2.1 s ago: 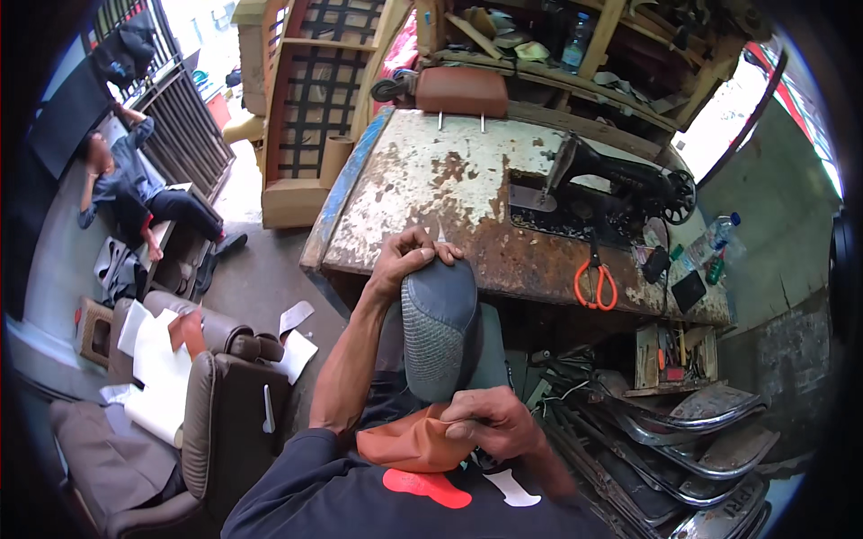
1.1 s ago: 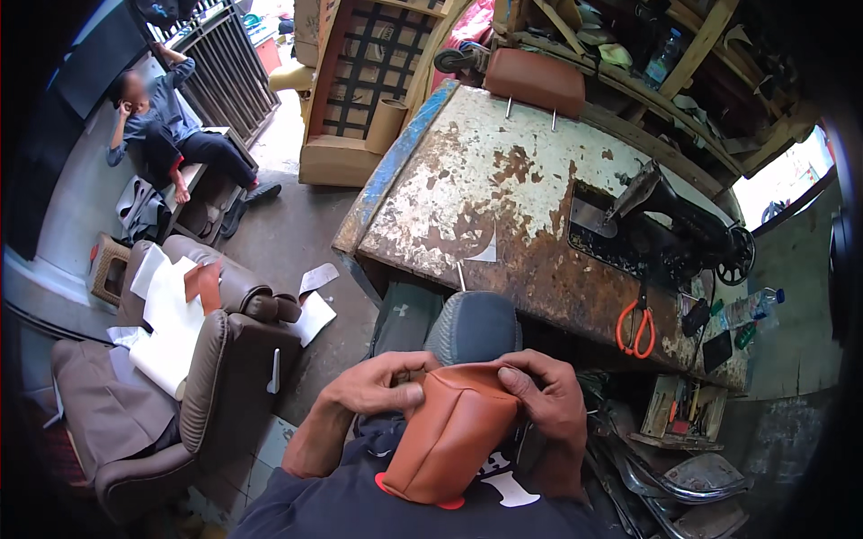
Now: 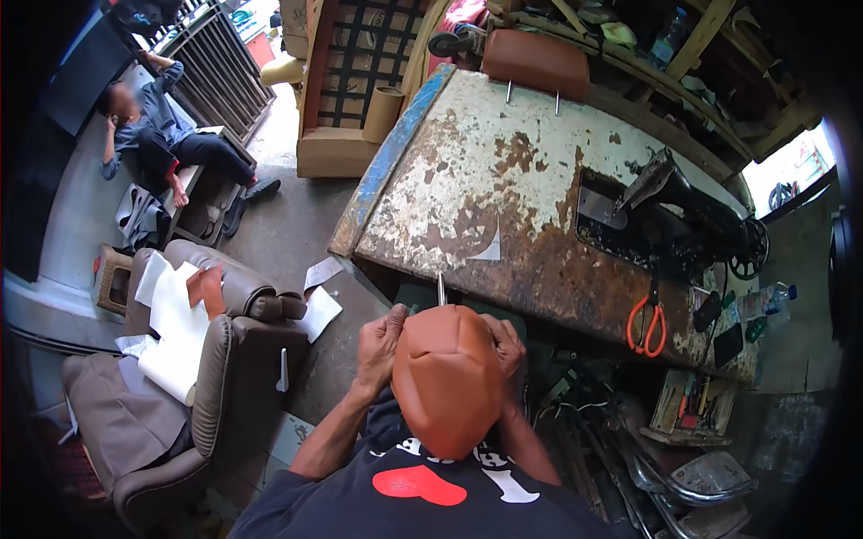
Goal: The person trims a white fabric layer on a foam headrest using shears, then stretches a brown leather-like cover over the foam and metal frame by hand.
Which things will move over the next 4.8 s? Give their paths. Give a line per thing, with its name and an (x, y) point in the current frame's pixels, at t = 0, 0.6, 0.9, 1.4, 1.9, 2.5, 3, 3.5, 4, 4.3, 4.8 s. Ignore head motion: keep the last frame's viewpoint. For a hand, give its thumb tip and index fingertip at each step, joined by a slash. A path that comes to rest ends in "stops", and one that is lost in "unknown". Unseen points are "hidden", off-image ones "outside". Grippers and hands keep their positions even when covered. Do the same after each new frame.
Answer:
grey headrest with metal prongs: (442, 299) (427, 393) (418, 444) (432, 415) (428, 417) (433, 426) (439, 414) (431, 417) (430, 406) (434, 419) hidden
brown leather-like headrest cover: (448, 377) (425, 356) (419, 350) (433, 327) (423, 327) (431, 339) (432, 344) (432, 340) (427, 335) (434, 342) (441, 358)
left hand: (399, 307)/(413, 333) (402, 337)/(421, 322) (391, 341)/(412, 334) (421, 386)/(406, 360) (411, 394)/(397, 384) (425, 455)/(403, 394) (430, 424)/(404, 404) (433, 435)/(405, 405) (440, 422)/(410, 386) (429, 399)/(411, 395) (415, 429)/(399, 415)
right hand: (479, 328)/(478, 317) (486, 339)/(482, 302) (460, 333)/(455, 303) (466, 389)/(486, 360) (460, 381)/(466, 368) (440, 453)/(459, 396) (448, 423)/(457, 395) (449, 409)/(454, 374) (452, 375)/(457, 379) (452, 411)/(455, 395) (457, 437)/(461, 428)

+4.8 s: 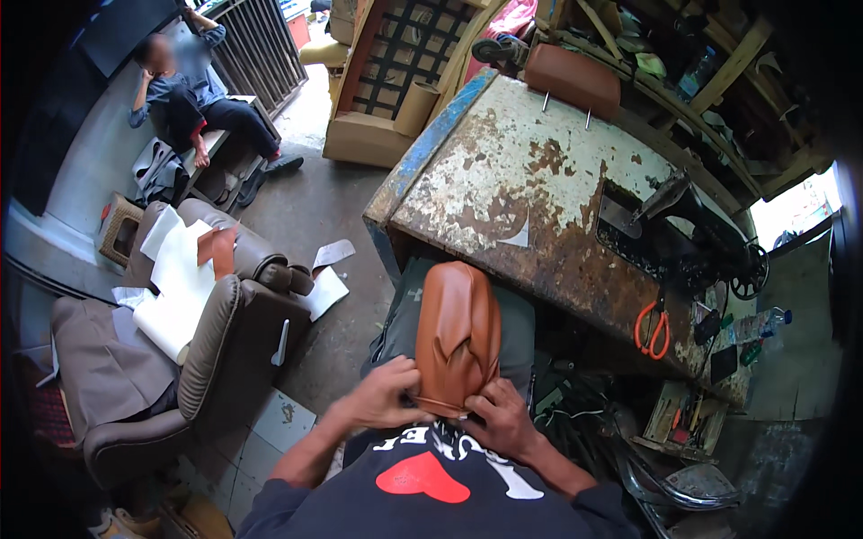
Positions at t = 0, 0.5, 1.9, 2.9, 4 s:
brown leather-like headrest cover: (457, 337) (431, 362) (450, 326) (447, 329) (442, 329)
left hand: (424, 407)/(408, 391) (417, 317)/(433, 284) (402, 249)/(419, 264) (433, 269)/(449, 270) (416, 295)/(445, 301)
right hand: (464, 420)/(471, 409) (486, 379)/(484, 370) (474, 395)/(475, 386) (458, 283)/(454, 274) (492, 273)/(467, 291)

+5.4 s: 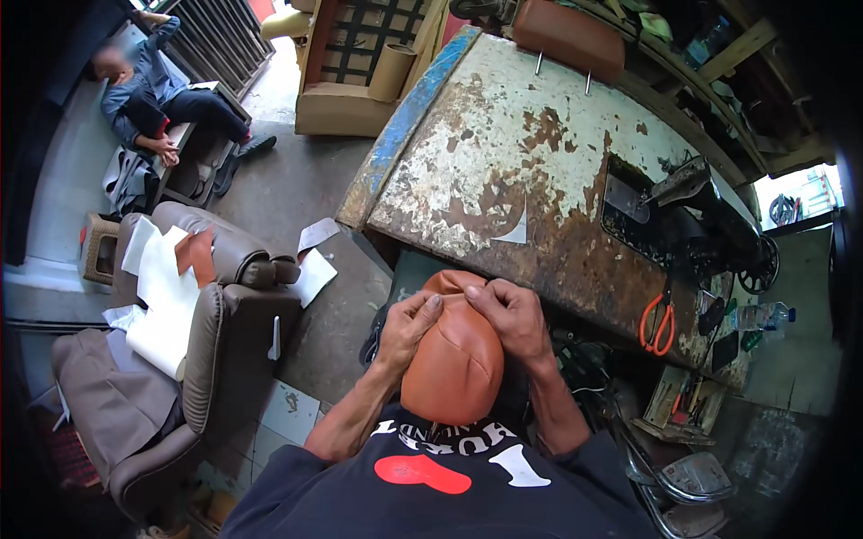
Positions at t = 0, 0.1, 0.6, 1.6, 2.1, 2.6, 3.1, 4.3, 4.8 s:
grey headrest with metal prongs: hidden hidden hidden (491, 323) (491, 320) (499, 288) hidden (462, 291) (456, 289)
brown leather-like headrest cover: (453, 350) (445, 344) (450, 375) (457, 411) (450, 416) (467, 374) (460, 354) (448, 374) (449, 374)
left hand: (435, 298)/(447, 309) (429, 289)/(444, 294) (411, 376)/(428, 369) (442, 389)/(442, 357) (458, 381)/(445, 369) (480, 312)/(474, 306) (478, 292)/(463, 285) (458, 343)/(466, 312) (447, 326)/(458, 310)
right hand: (471, 293)/(475, 305) (466, 285)/(469, 292) (510, 308)/(484, 293) (488, 396)/(500, 373) (497, 393)/(500, 376) (518, 326)/(531, 324) (508, 289)/(508, 287) (477, 313)/(479, 308) (474, 266)/(480, 267)

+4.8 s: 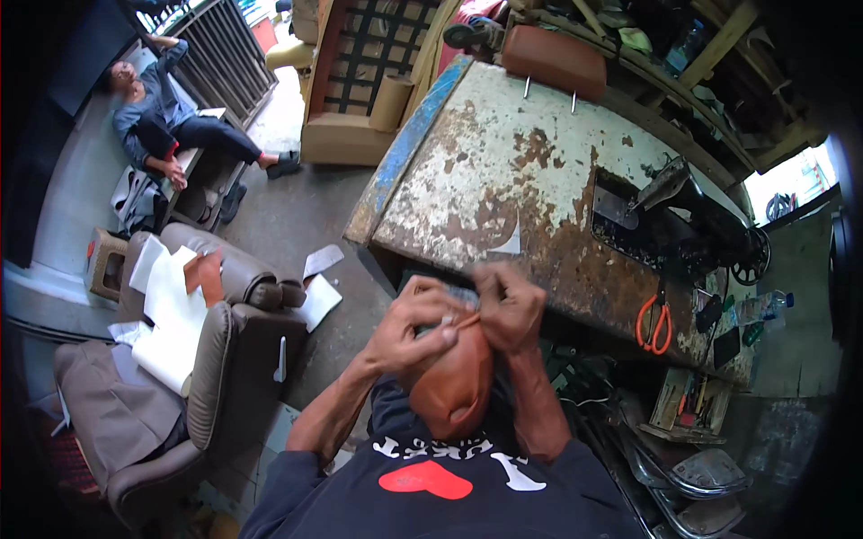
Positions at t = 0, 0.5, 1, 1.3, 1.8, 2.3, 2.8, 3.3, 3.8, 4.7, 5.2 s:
grey headrest with metal prongs: (456, 296) (443, 316) (450, 314) (447, 319) (492, 346) (508, 372) (456, 393) (470, 391) (434, 386) hidden hidden
brown leather-like headrest cover: (452, 377) (456, 385) (458, 386) (459, 391) (465, 404) (454, 344) (477, 340) (468, 332) (449, 332) (475, 387) (453, 374)
left hand: (449, 331)/(459, 317) (420, 354)/(418, 339) (425, 352)/(428, 342) (435, 364)/(429, 357) (460, 327)/(454, 327) (435, 370)/(416, 317) (457, 343)/(470, 298) (462, 362)/(455, 306) (422, 361)/(421, 320) (455, 294)/(475, 293) (425, 373)/(433, 287)
right hand: (471, 274)/(478, 276) (468, 313)/(460, 292) (473, 317)/(464, 297) (465, 318)/(454, 285) (483, 374)/(467, 319) (511, 363)/(529, 334) (483, 412)/(533, 337) (466, 378)/(487, 322) (451, 377)/(477, 331) (501, 419)/(523, 373) (456, 349)/(454, 291)

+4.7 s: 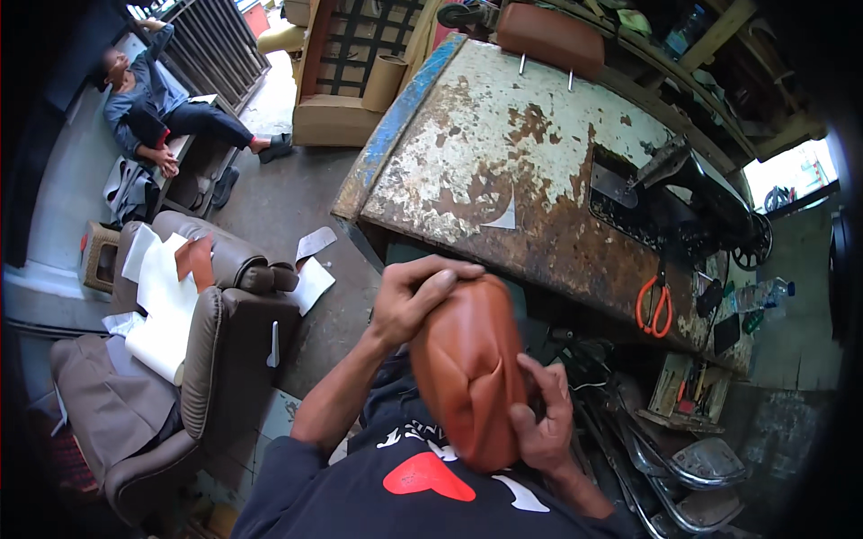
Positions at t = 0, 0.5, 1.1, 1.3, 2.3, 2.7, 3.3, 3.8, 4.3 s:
brown leather-like headrest cover: (469, 371) (447, 357) (444, 346) (443, 344) (430, 376) (416, 366) (416, 368) (428, 377) (435, 376)
left hand: (449, 272)/(469, 272) (417, 355)/(426, 266) (401, 288)/(419, 286) (405, 277)/(418, 276) (390, 348)/(416, 306) (367, 360)/(414, 306) (431, 304)/(453, 286) (422, 322)/(432, 325) (383, 330)/(394, 322)
right hand: (496, 405)/(520, 356) (450, 330)/(447, 270) (445, 284)/(445, 275) (458, 277)/(458, 281) (470, 356)/(469, 332) (452, 347)/(467, 312) (454, 288)/(468, 303) (456, 266)/(466, 299) (473, 271)/(468, 293)

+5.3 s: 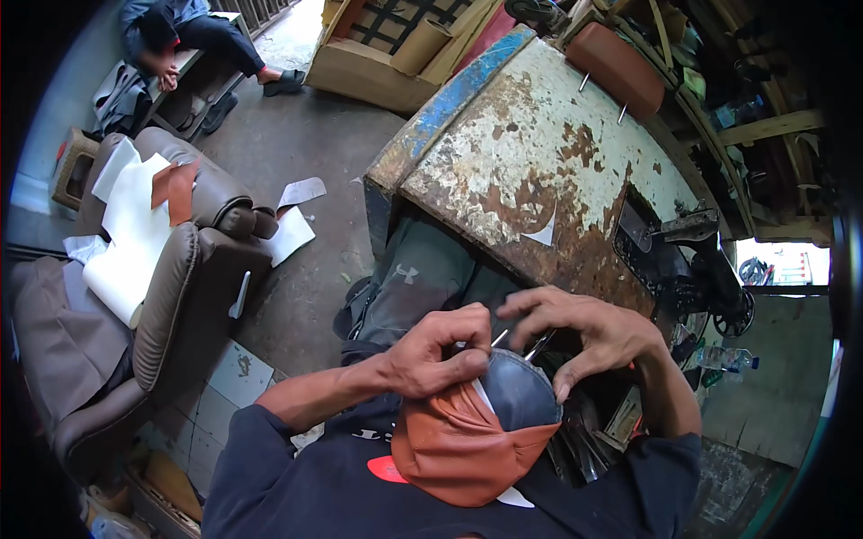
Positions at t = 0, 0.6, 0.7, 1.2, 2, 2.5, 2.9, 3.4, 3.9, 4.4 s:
grey headrest with metal prongs: (512, 391) (456, 354) (460, 349) (447, 335) (448, 338) (441, 394) (415, 280) (519, 351) (482, 319) (466, 274)
brown leather-like headrest cover: (458, 445) (478, 301) (483, 299) (461, 281) (463, 291) (455, 325) (467, 325) (514, 407) (469, 374) (454, 354)
left hand: (489, 372)/(473, 363) (463, 381)/(454, 300) (460, 368)/(455, 293) (449, 372)/(461, 269) (445, 319)/(463, 279) (408, 347)/(430, 312) (399, 294)/(400, 265) (502, 379)/(524, 326) (478, 329)/(485, 299) (455, 264)/(438, 296)
right hand: (556, 403)/(521, 345) (498, 426)/(503, 362) (509, 378)/(510, 339) (479, 336)/(483, 318) (484, 348)/(486, 341) (490, 319)/(491, 296) (472, 363)/(532, 287) (528, 377)/(517, 292) (477, 342)/(487, 295) (481, 272)/(465, 300)

